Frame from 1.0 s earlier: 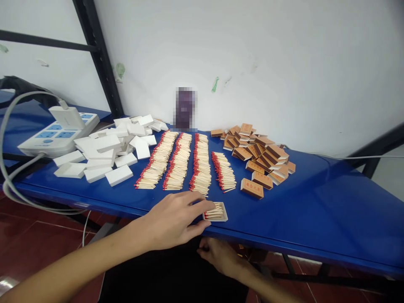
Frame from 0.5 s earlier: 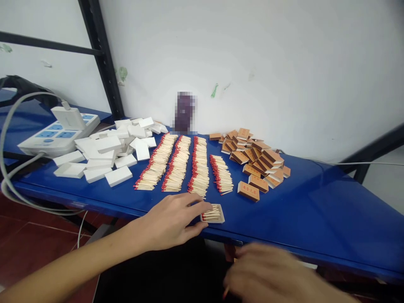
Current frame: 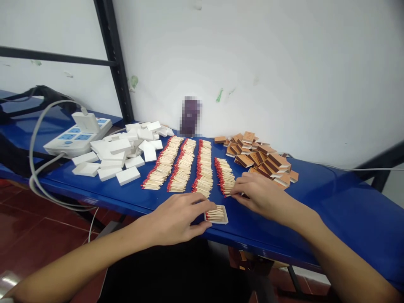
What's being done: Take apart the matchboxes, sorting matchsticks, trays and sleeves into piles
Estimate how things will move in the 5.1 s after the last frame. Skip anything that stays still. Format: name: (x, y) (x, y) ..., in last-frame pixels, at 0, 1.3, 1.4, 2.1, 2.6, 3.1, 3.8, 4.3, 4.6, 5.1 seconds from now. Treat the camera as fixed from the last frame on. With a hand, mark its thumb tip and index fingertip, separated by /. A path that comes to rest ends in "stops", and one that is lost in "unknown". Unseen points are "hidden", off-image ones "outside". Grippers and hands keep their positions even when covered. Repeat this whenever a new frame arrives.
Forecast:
red-tipped matchstick: hidden hidden hidden (212, 213) (230, 193) (229, 193) (228, 198) hidden hidden hidden
left hand: (209, 223)/(215, 211) (207, 221)/(214, 207) (208, 221)/(215, 206) (207, 221)/(218, 198) (208, 221)/(214, 212) (207, 222)/(214, 212) (207, 221)/(217, 204) (207, 222)/(213, 215) stops
right hand: (234, 194)/(233, 199) (235, 194)/(234, 200) (235, 194)/(237, 200) (225, 218)/(227, 224) (235, 193)/(234, 197) (234, 193)/(231, 194) (232, 199)/(235, 204) (228, 203)/(228, 204) (234, 192)/(230, 192) (234, 195)/(234, 201)

